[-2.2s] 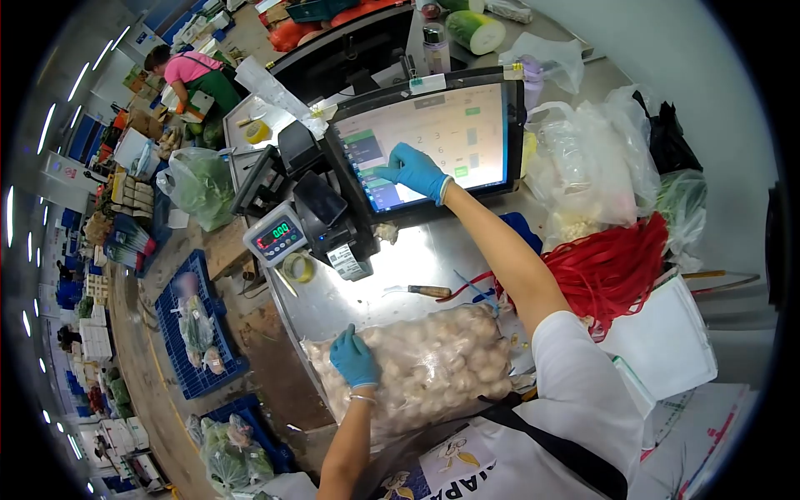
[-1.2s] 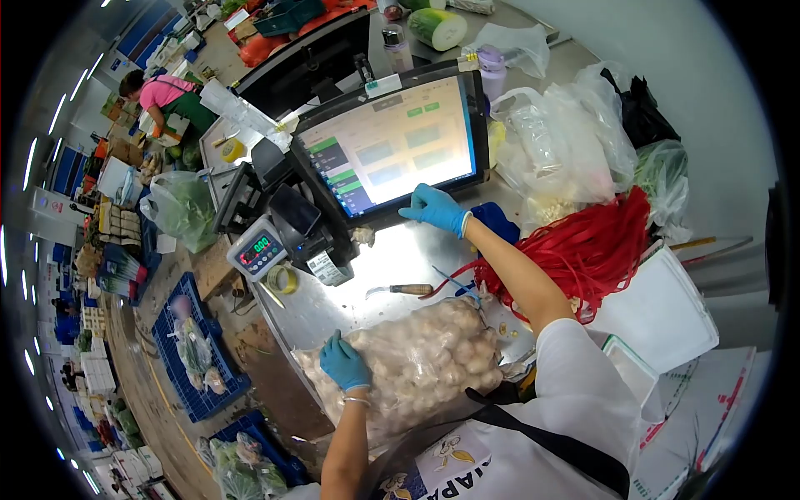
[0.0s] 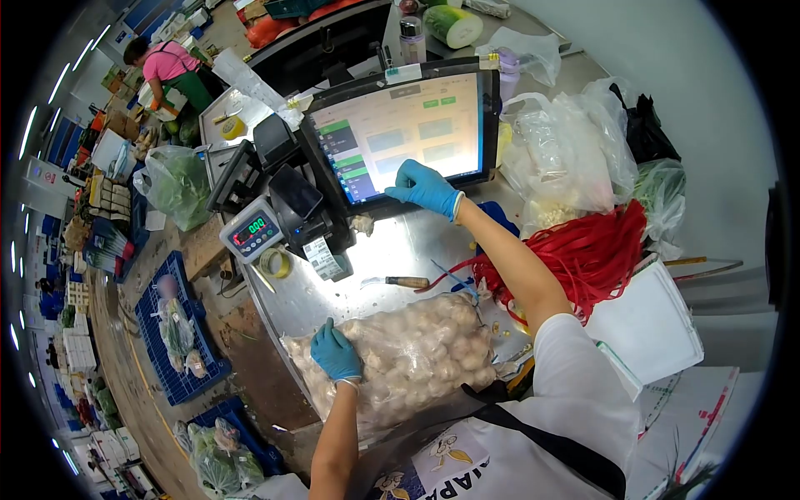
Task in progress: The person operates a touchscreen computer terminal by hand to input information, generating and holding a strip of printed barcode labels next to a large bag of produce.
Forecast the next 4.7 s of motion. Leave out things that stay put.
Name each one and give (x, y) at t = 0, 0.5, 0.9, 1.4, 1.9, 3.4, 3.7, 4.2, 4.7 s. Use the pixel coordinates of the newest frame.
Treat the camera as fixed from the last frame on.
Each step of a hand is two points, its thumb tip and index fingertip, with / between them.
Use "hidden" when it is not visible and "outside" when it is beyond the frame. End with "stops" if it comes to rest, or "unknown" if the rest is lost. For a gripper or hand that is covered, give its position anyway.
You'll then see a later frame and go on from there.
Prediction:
right hand: (388, 192)/(403, 189) (385, 157)/(403, 157) (387, 212)/(405, 206) (400, 164)/(419, 166) (379, 183)/(396, 182) unknown

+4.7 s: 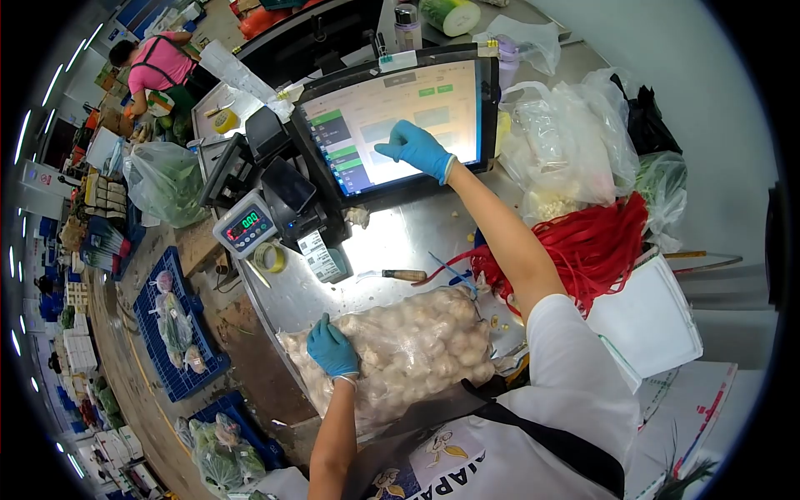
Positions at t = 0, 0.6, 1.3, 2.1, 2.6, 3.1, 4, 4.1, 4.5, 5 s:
strip of printed barcode labels: (319, 256) (319, 256) (319, 256) (319, 256) (319, 266) (319, 289) stops
left hand: (330, 326)/(327, 316) (330, 325)/(327, 317) (331, 326)/(327, 316) (329, 326)/(324, 316) (321, 326)/(318, 312) (312, 302)/(322, 293) (321, 322)/(327, 316) stops
right hand: (377, 149)/(396, 149) (379, 187)/(396, 184) (369, 165)/(386, 162) (372, 218)/(379, 218) (322, 288)/(324, 288) (325, 304)/(331, 313) (380, 156)/(399, 153) (379, 155)/(399, 153) (391, 207)/(408, 199) (399, 159)/(416, 158)

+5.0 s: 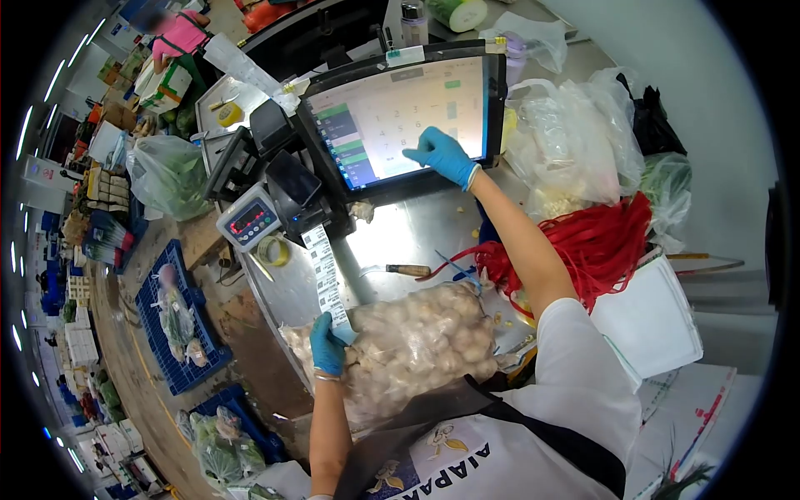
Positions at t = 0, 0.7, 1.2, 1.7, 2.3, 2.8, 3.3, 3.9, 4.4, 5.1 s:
left hand: (327, 316)/(332, 312) (328, 316)/(333, 312) (327, 315)/(332, 312) (329, 342)/(336, 336) (334, 343)/(339, 340) (338, 348)/(343, 338) (344, 352)/(348, 350) stops
right hand: (405, 154)/(423, 153) (405, 184)/(423, 183) (413, 187)/(429, 184) (423, 182)/(437, 180) (403, 178)/(418, 177) (394, 176)/(411, 174) (392, 157)/(410, 154) (386, 149)/(405, 147) (387, 151)/(406, 149) (373, 160)/(390, 156)

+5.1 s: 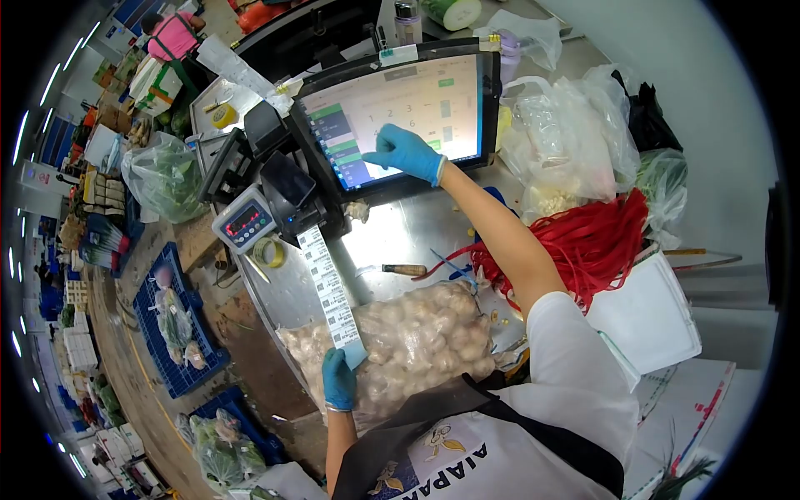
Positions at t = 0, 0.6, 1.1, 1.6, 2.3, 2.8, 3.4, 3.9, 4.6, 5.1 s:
left hand: (338, 354)/(342, 350) (338, 353)/(342, 349) (337, 351)/(342, 348) (336, 351)/(345, 343) (318, 369)/(326, 359) (302, 329)/(332, 320) (324, 333)/(332, 326) stops
right hand: (367, 160)/(384, 155) (402, 143)/(419, 145) (374, 169)/(390, 164) (410, 172)/(426, 175) (352, 347)/(315, 322) (342, 358)/(337, 351) (403, 252)/(391, 240) (385, 159)/(404, 152) (370, 159)/(391, 155) (356, 164)/(377, 158)

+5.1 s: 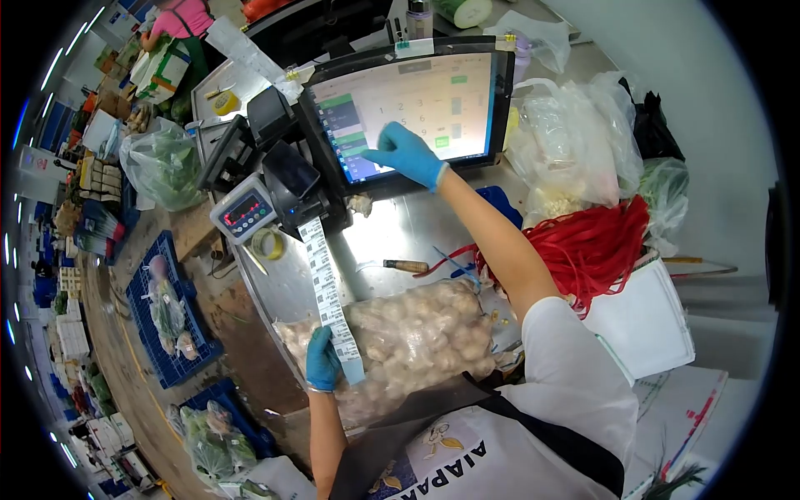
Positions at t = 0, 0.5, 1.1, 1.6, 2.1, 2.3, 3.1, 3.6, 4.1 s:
left hand: (326, 329)/(330, 327) (325, 330)/(331, 323) (325, 329)/(330, 326) (331, 331)/(336, 324) (341, 348)/(346, 339) (341, 347)/(347, 336) (323, 358)/(334, 349) (333, 358)/(340, 346) (334, 360)/(341, 346)
right hand: (365, 157)/(386, 151) (392, 154)/(409, 153) (416, 165)/(432, 165) (416, 198)/(430, 198) (423, 196)/(435, 196) (421, 193)/(435, 193) (402, 162)/(417, 163) (387, 150)/(405, 148) (379, 160)/(400, 157)

